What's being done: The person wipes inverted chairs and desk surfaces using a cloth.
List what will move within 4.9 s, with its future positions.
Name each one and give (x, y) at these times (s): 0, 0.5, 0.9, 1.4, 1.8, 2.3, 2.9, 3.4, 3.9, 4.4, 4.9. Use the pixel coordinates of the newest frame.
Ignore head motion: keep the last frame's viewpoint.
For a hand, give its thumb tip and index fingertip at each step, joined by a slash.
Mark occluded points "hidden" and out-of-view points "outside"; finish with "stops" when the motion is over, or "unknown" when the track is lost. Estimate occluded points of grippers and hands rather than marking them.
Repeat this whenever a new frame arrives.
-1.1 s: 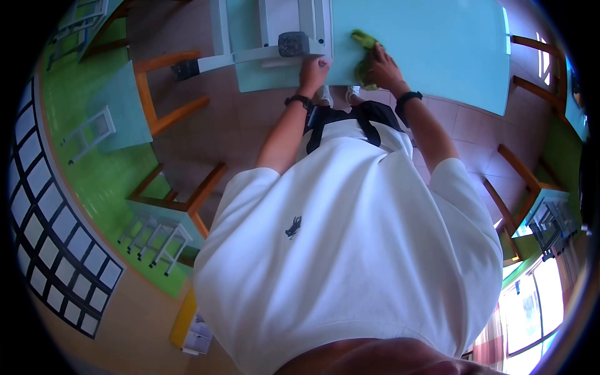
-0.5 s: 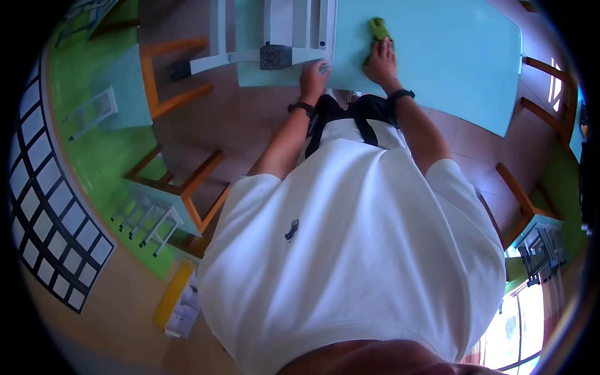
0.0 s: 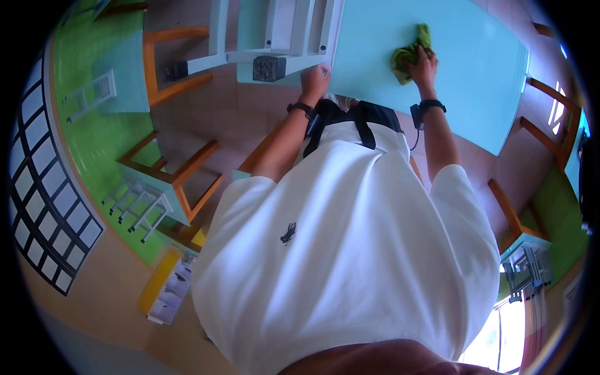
green cleaning cloth: (411, 54) (394, 46) (335, 41) (347, 2) (342, 40) (336, 44) (339, 31) (338, 61) (442, 85) (420, 83) (371, 70)
left hand: (330, 71)/(326, 72) (310, 79)/(306, 77) (288, 74)/(287, 71) (297, 48)/(294, 46) (300, 51)/(296, 49) (299, 55)/(297, 48) (296, 58)/(297, 52) (300, 95)/(298, 93) (332, 98)/(328, 98) (324, 98)/(320, 99) (361, 85)/(371, 72)
right hand: (406, 60)/(420, 44) (394, 49)/(399, 38) (339, 49)/(332, 38) outside (337, 43)/(337, 39) (338, 50)/(337, 46) (337, 27)/(334, 28) (338, 77)/(336, 74) (438, 96)/(440, 88) (401, 102)/(414, 81) (377, 104)/(369, 84)

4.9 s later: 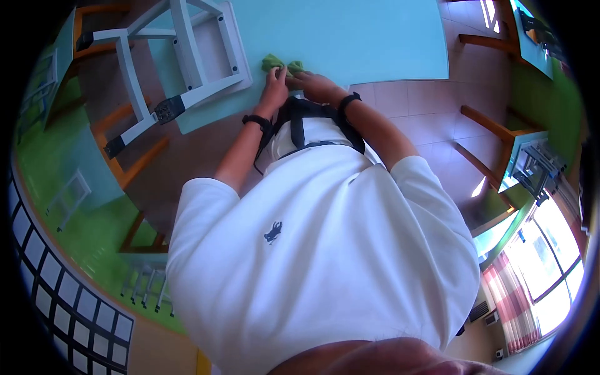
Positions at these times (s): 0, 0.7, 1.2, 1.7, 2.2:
green cleaning cloth: (283, 66) (377, 66) (426, 74) (457, 76) (500, 89)
left hand: (282, 83)/(285, 67) (367, 77)/(359, 55) (421, 79)/(418, 57) (446, 72)/(445, 63) (488, 81)/(483, 78)
right hand: (304, 92)/(287, 79) (410, 92)/(405, 80) (436, 109)/(436, 108) (471, 98)/(467, 100) (511, 100)/(512, 97)

